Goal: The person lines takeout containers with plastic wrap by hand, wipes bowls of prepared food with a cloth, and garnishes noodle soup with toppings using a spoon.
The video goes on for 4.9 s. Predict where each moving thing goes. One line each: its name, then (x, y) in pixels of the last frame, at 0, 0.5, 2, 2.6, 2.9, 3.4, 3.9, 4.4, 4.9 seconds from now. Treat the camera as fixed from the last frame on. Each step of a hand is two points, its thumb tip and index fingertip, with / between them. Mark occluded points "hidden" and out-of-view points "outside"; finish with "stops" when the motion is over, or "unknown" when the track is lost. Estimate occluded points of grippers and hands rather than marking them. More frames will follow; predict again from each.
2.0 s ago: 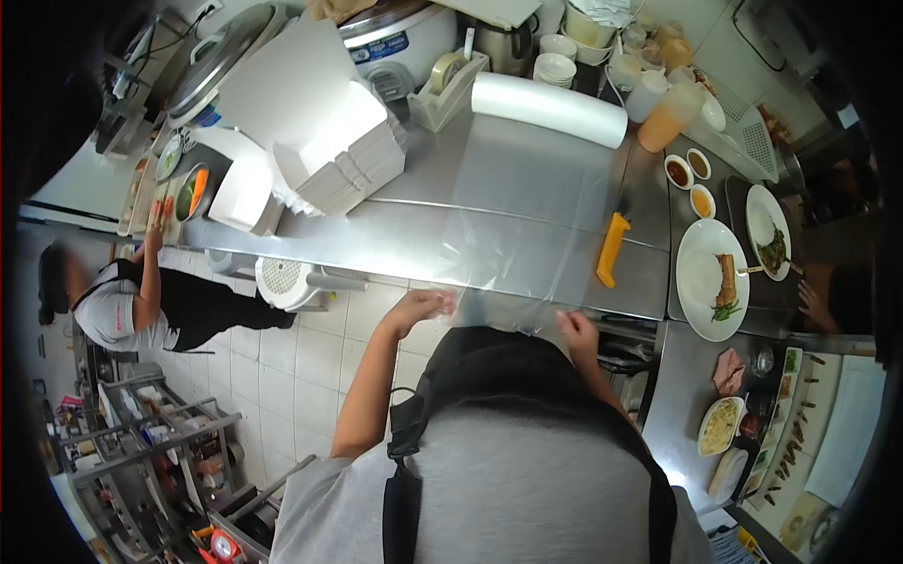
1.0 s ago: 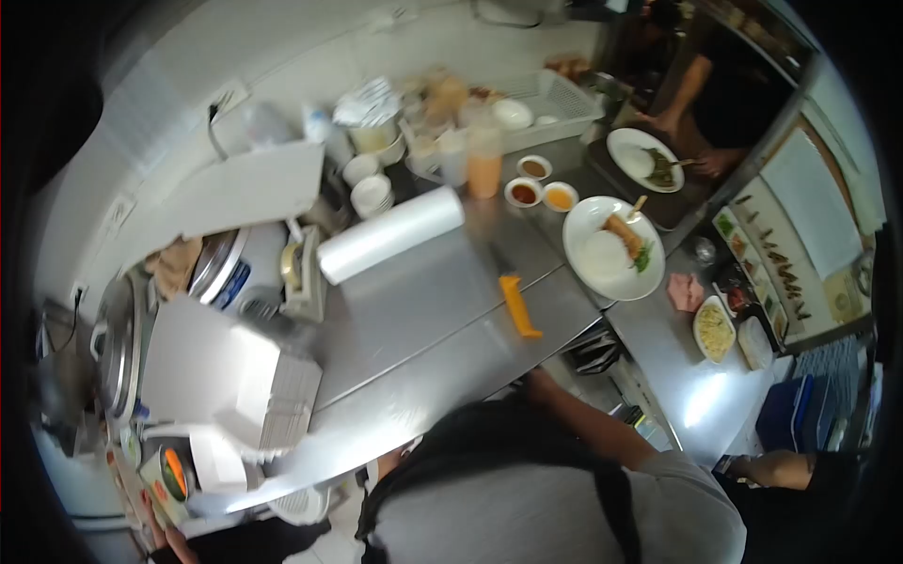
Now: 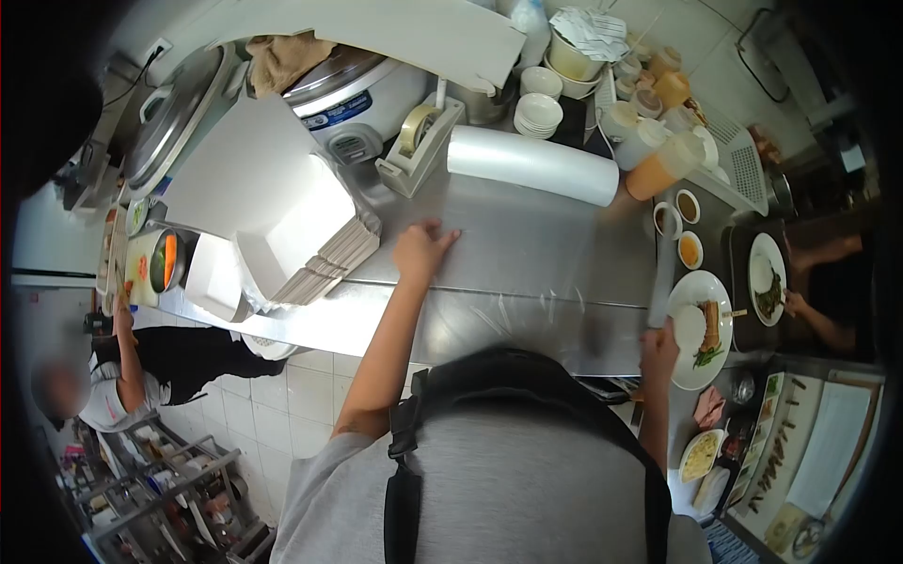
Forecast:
clear plastic wrap sheet: (508, 282) (515, 283) (510, 279) (522, 282) (529, 287) (521, 302) (505, 325) (319, 326) (227, 252)
yellow-handled knife: (659, 303) (576, 206) (614, 211) (661, 300) (615, 308) (621, 291) stops
left hand: (453, 234)/(436, 227) (494, 250)/(478, 210) (485, 248)/(481, 207) (492, 251)/(483, 223) (485, 260)/(477, 246) (464, 269)/(451, 255) (439, 338)/(455, 322) (206, 311)/(192, 294) (150, 251)/(140, 243)
right hand: (646, 323)/(652, 315) (587, 220)/(581, 206) (644, 224)/(612, 207) (669, 316)/(671, 281) (621, 300)/(627, 284) (620, 266)/(628, 251) (533, 274)/(543, 250) (382, 210)/(384, 174) (295, 145)/(288, 121)

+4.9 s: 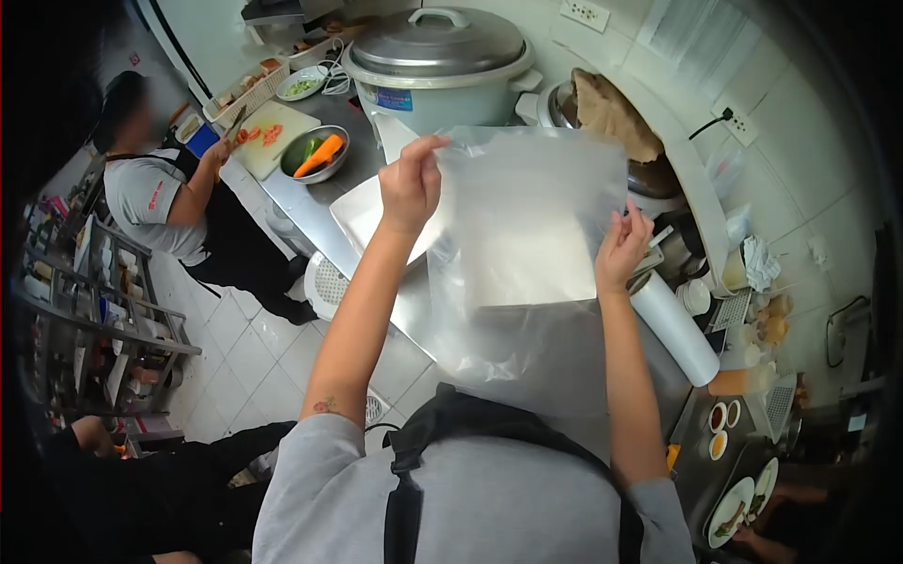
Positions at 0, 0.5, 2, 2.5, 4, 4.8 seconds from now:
clear plastic wrap sheet: (522, 247) (519, 257) (527, 294) (517, 308) (526, 264) (533, 272)
left hand: (426, 154)/(435, 138) (443, 253)/(425, 237) (526, 304)/(522, 238) (522, 292)/(511, 239) (509, 232)/(513, 186) (453, 269)/(486, 268)
right hand: (610, 216)/(629, 200) (611, 230)/(641, 210) (565, 276)/(539, 252) (548, 290)/(548, 249) (565, 251)/(566, 217) (616, 260)/(604, 250)

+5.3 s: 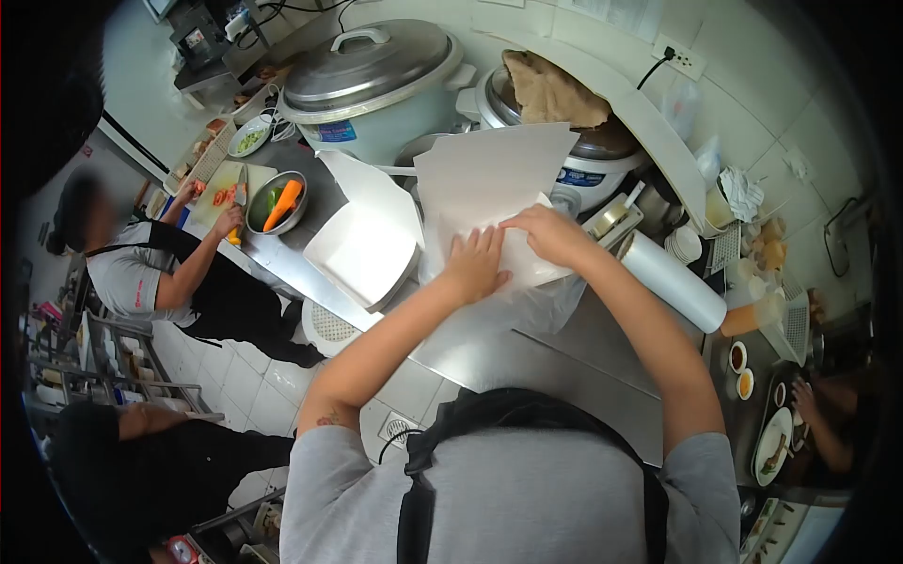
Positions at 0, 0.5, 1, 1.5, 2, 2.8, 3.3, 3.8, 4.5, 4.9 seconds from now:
clear plastic wrap sheet: (511, 261) (511, 266) (495, 250) (494, 257) (493, 244) (498, 245) (502, 261) (501, 266) (499, 264) (498, 258)
left hand: (504, 272)/(498, 232) (508, 270)/(499, 238) (451, 303)/(459, 280) (407, 233)/(427, 238) (418, 263)/(387, 228) (430, 252)/(392, 211) (447, 299)/(468, 270) (496, 288)/(483, 267) (496, 290)/(474, 245) (479, 270)/(473, 244)
right hand: (532, 234)/(506, 225) (556, 247)/(523, 237) (579, 266)/(570, 249) (577, 214)/(569, 230) (579, 221)/(591, 211) (573, 223)/(585, 200) (619, 297)/(601, 295) (520, 250)/(515, 244) (515, 269)/(503, 229) (531, 260)/(517, 231)

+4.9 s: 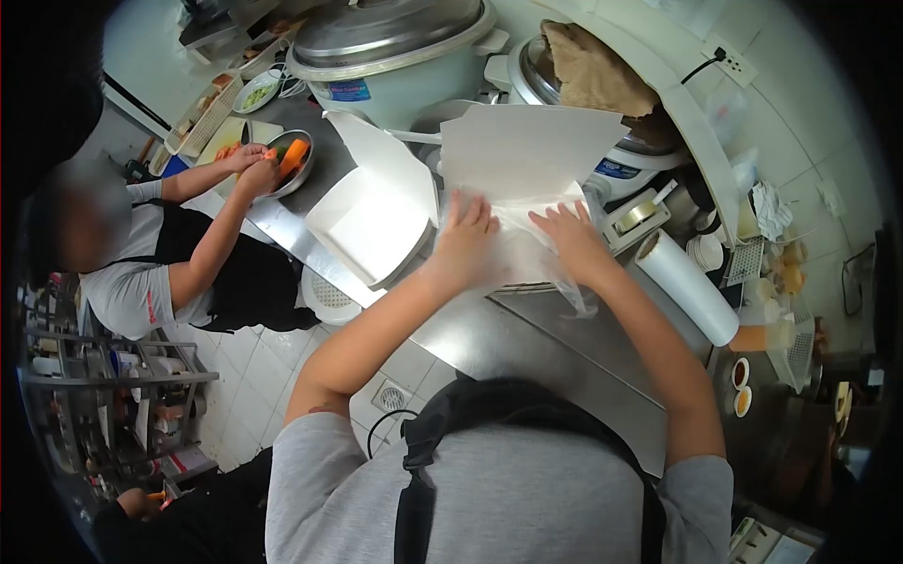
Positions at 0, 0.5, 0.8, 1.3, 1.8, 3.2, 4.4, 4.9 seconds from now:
clear plastic wrap sheet: (519, 247) (521, 244) (524, 227) (519, 231) (525, 236) (519, 250) stops
white paper takeout box: (374, 209) (374, 209) (374, 209) (374, 209) (374, 209) (374, 209) (356, 187) (359, 187)
left hand: (496, 257)/(492, 227) (461, 283)/(477, 265) (441, 220)/(454, 232) (444, 244)/(423, 244) (503, 236)/(515, 214) (493, 414)/(502, 401) (400, 418)/(406, 403) (397, 414)/(405, 402)
right hand: (553, 251)/(541, 218) (600, 287)/(581, 262) (616, 230)/(601, 230) (607, 221)/(605, 219) (535, 222)/(519, 200) (522, 379)/(506, 376) (366, 249)/(364, 236) (358, 243)/(361, 242)

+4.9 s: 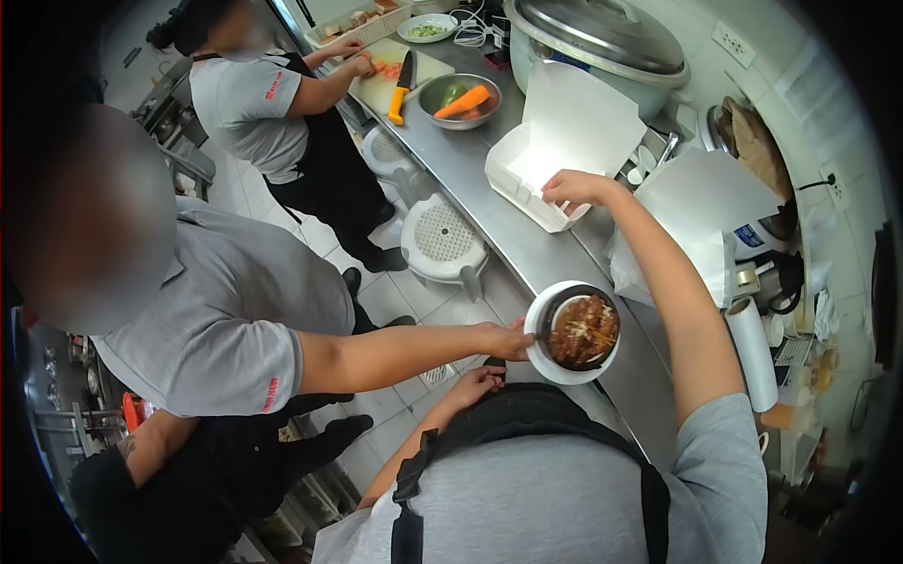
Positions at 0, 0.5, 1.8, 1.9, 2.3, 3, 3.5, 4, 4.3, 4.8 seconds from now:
white paper takeout box: (557, 155) (567, 142) (687, 232) (693, 233) stops
dark bowl of braised meat on a white plate: (576, 333) (576, 333) (576, 333) (576, 333) (576, 333) (665, 342) (667, 345) (742, 406) (746, 473) (709, 543)
left hand: (496, 380)/(505, 371) (503, 371)/(506, 366) (543, 399)/(552, 386) (541, 397)/(550, 385) (557, 374)/(571, 364) (653, 353)/(648, 332) (649, 370)/(644, 351) (733, 427)/(738, 407) (743, 477)/(750, 464) (721, 532)/(725, 526)
right hand: (545, 203)/(539, 203) (552, 200)/(560, 193) (691, 300)/(683, 286) (711, 298)/(707, 278) (792, 364)/(784, 343) outside outside outside outside outside

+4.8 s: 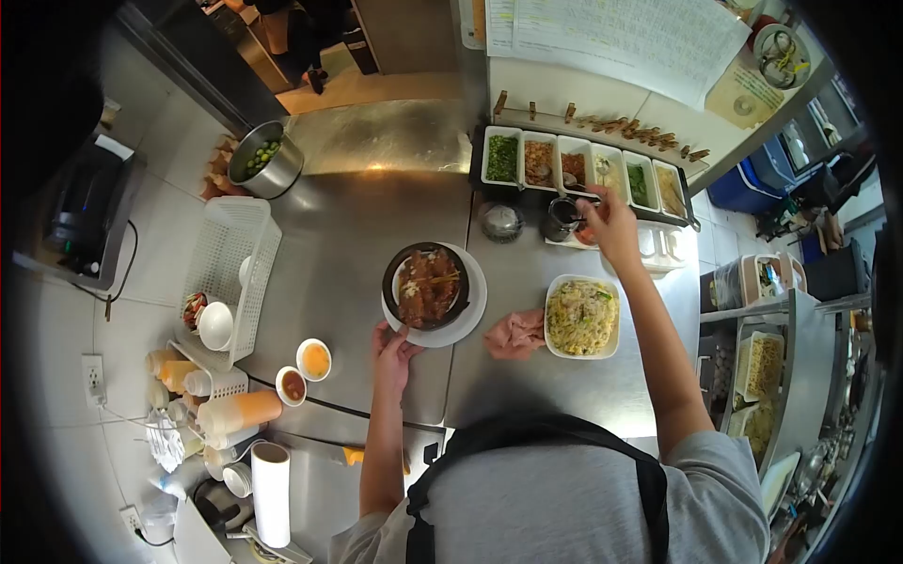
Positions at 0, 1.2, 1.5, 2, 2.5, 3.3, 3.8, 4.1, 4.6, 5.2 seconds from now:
dark bowl of braised meat on a white plate: (432, 290) (483, 279) (482, 279) (483, 279) (483, 278) (482, 278) stops
small metal spoon: (578, 195) (555, 252) (508, 280) (608, 223) (605, 224) (616, 225) (620, 213) (536, 261) (501, 292) (613, 224)
left hand: (402, 330)/(392, 319) (448, 312)/(435, 297) (448, 311)/(438, 298) (449, 310)/(443, 302) (449, 309)/(443, 303) (483, 336)/(478, 342) (503, 347)/(500, 346) (500, 349)/(499, 346) (478, 351)/(469, 341) (448, 310)/(437, 301)
right hand: (581, 205)/(590, 193) (597, 248)/(577, 244) (534, 293)/(528, 284) (645, 229)/(628, 224) (615, 215)/(619, 209) (652, 229)/(639, 222) (666, 219)/(651, 211) (590, 248)/(567, 250) (518, 290)/(512, 288) (637, 222)/(627, 217)

